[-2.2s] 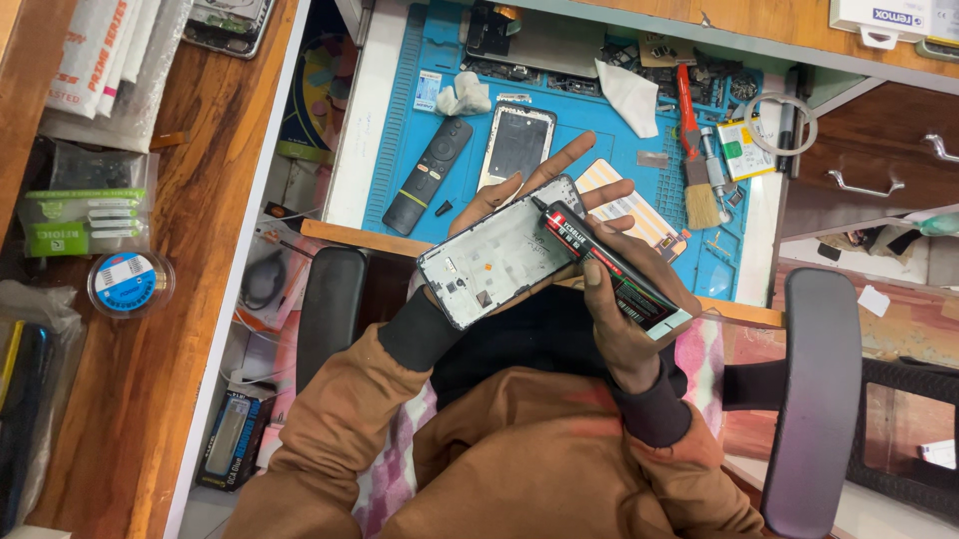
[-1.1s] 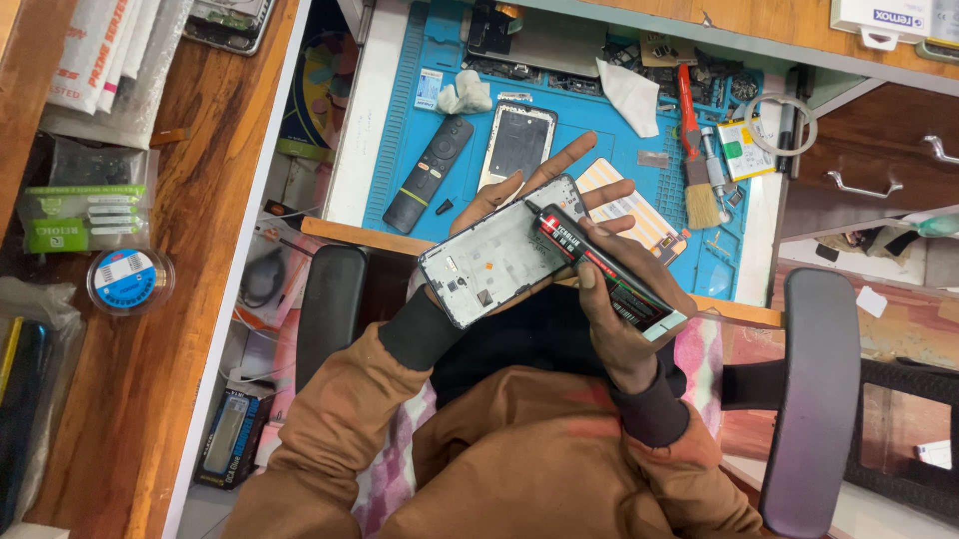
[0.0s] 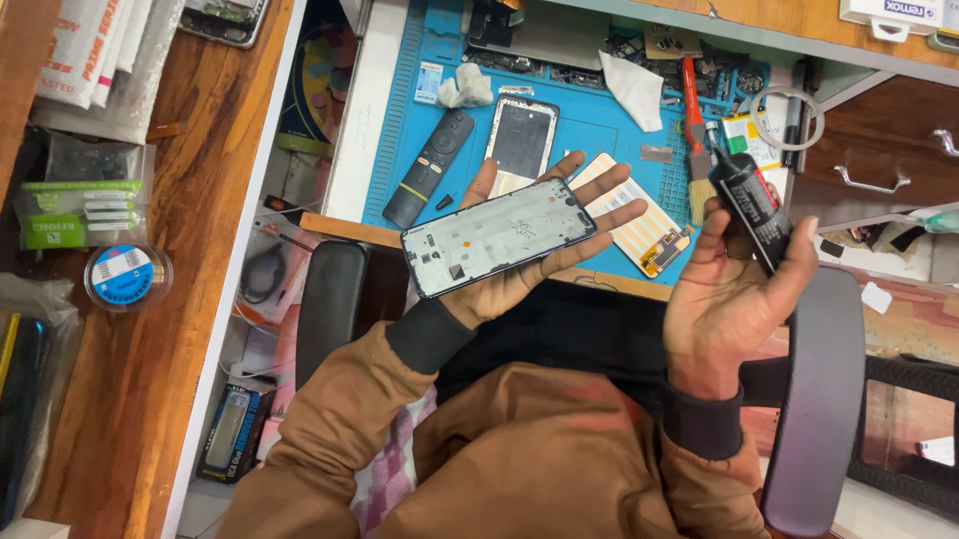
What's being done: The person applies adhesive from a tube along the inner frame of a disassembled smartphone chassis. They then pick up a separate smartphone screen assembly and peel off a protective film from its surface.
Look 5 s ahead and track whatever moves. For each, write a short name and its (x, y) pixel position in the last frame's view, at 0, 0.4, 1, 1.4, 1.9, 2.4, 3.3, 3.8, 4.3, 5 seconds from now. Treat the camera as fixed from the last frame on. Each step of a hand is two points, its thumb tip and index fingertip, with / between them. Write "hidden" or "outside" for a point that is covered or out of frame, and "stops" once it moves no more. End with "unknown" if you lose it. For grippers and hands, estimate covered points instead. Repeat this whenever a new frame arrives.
black and red adhesive tube: (754, 210) (750, 213) (846, 221) (840, 222) (722, 184) (763, 181) (801, 185) (743, 226) (774, 230) (778, 253)
left hand: (489, 140)/(575, 159) (481, 144)/(567, 152) (471, 168)/(522, 146) (469, 171)/(517, 147) (481, 178)/(531, 152) stops
right hand: (820, 226)/(773, 189) (810, 224)/(762, 191) (871, 230)/(842, 194) (864, 232)/(831, 204) (779, 180)/(725, 147) (797, 173)/(767, 144) (842, 217)/(795, 176) (767, 243)/(729, 207) (783, 242)/(760, 216) outside

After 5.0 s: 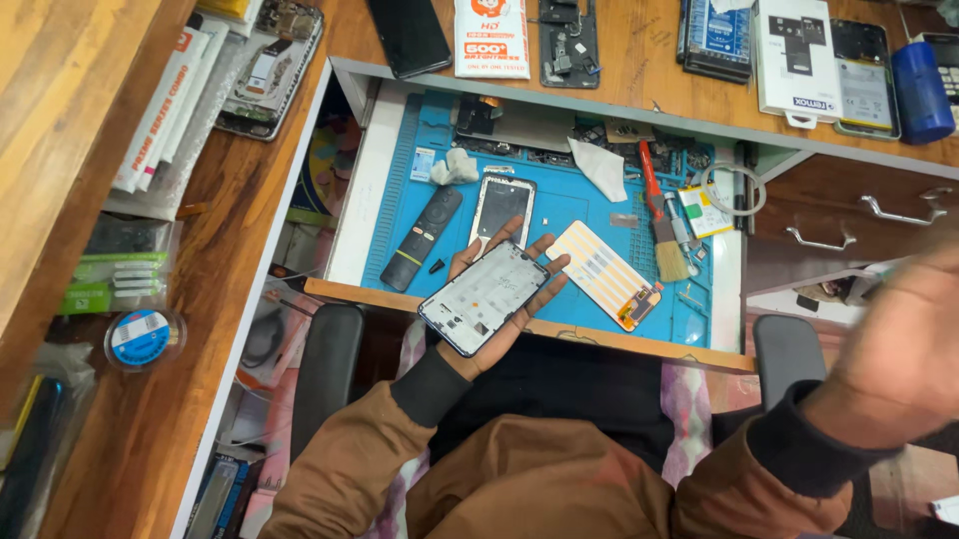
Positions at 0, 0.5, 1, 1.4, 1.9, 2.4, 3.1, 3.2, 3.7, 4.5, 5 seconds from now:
black and red adhesive tube: (737, 291) (740, 307) (787, 232) (775, 258) (758, 152) (602, 245) (652, 236) (643, 238) (695, 225) (692, 220) (683, 235)
right hand: outside (740, 304)/(724, 290) (815, 249)/(781, 203) (816, 258)/(764, 236) (789, 174)/(742, 155) (644, 248)/(596, 243) (690, 248)/(644, 231) (683, 247)/(641, 228) (723, 228)/(686, 218) (719, 225)/(682, 213) (711, 240)/(682, 240)

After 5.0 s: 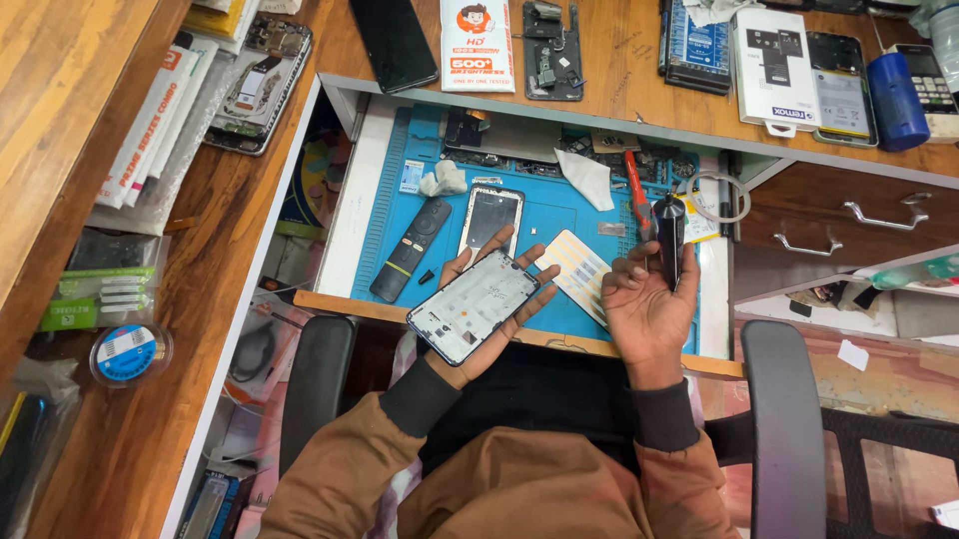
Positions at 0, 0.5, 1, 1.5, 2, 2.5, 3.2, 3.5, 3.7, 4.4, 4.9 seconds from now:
black and red adhesive tube: (668, 240) (681, 237) (740, 229) (578, 301) stops
left hand: (467, 247)/(511, 226) (454, 243)/(508, 225) (456, 235)/(510, 203) (465, 240)/(521, 219) (470, 238)/(530, 221) stops
right hand: (696, 245)/(667, 245) (702, 242)/(675, 225) (772, 308)/(763, 245) (574, 302)/(580, 274) (575, 299)/(577, 275) (569, 299)/(572, 273) (570, 298)/(572, 271) (572, 295)/(574, 268) (569, 297)/(571, 269) (574, 298)/(576, 270) (577, 298)/(578, 273)

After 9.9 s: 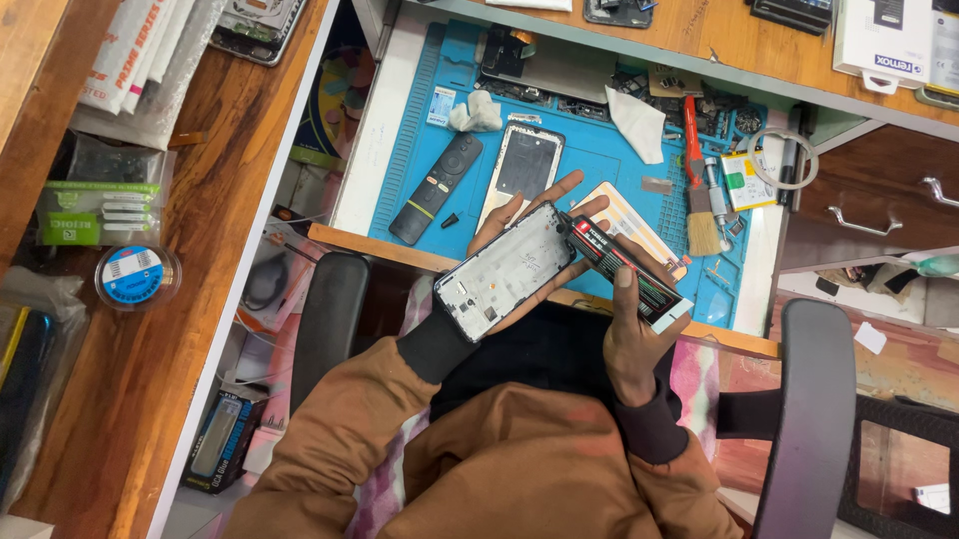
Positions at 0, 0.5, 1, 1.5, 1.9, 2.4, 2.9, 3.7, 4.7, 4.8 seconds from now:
smartphone chassis with silver inner plate: (505, 273) (505, 272) (505, 272) (505, 272) (504, 271) (503, 271) (504, 271) (503, 270) (511, 339) (502, 328)
black and red adhesive tube: (629, 274) (627, 276) (630, 277) (627, 278) (628, 278) (628, 278) (639, 281) (641, 281) (638, 225) (626, 221)
left hand: (513, 189)/(580, 176) (511, 190)/(578, 175) (512, 188)/(575, 175) (513, 187)/(576, 175) (513, 189)/(578, 175) (513, 187)/(576, 174) (513, 188)/(576, 172) (512, 188)/(576, 172) (535, 257)/(621, 236) (517, 246)/(596, 227)
right hand: (624, 268)/(626, 243) (624, 272)/(626, 247) (626, 273)/(628, 248) (624, 274)/(627, 249) (625, 274)/(628, 249) (623, 272)/(626, 249) (640, 276)/(638, 249) (645, 276)/(639, 250) (652, 288)/(648, 245) (622, 308)/(632, 245)

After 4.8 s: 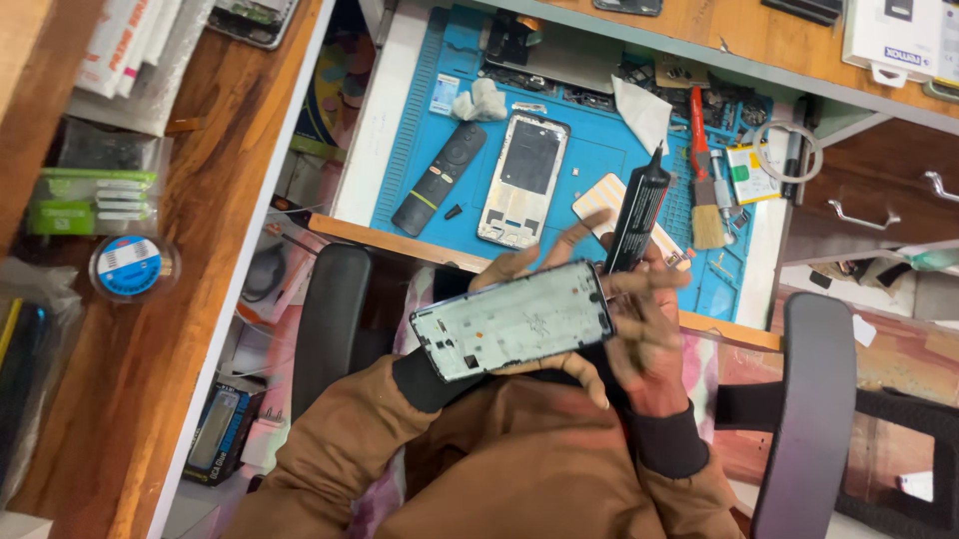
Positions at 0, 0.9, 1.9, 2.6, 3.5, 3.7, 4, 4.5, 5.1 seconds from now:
smartphone chassis with silver inner plate: (511, 322) (449, 319) (520, 278) (514, 279) (514, 279) (515, 281) (515, 281) (504, 278) (488, 270)
black and red adhesive tube: (637, 214) (572, 213) (619, 215) (612, 217) (610, 216) (612, 219) (613, 223) (610, 222) (601, 203)
small black tube cap: (453, 211) hidden (661, 195) (650, 199) (642, 200) (633, 209) (631, 217) (623, 217) (613, 196)
left hand: (528, 238)/(607, 220) (442, 245)/(492, 263) (551, 193)/(633, 187) (548, 191)/(628, 188) (546, 193)/(622, 186) (545, 193)/(625, 190) (549, 196)/(628, 196) (526, 193)/(632, 196) (495, 189)/(617, 176)
right hand: (629, 303)/(639, 239) (441, 234)/(432, 199) (674, 179)/(672, 165) (667, 185)/(668, 169) (650, 193)/(661, 175) (646, 197)/(664, 182) (651, 205)/(646, 186) (657, 218)/(635, 197) (640, 217)/(630, 181)

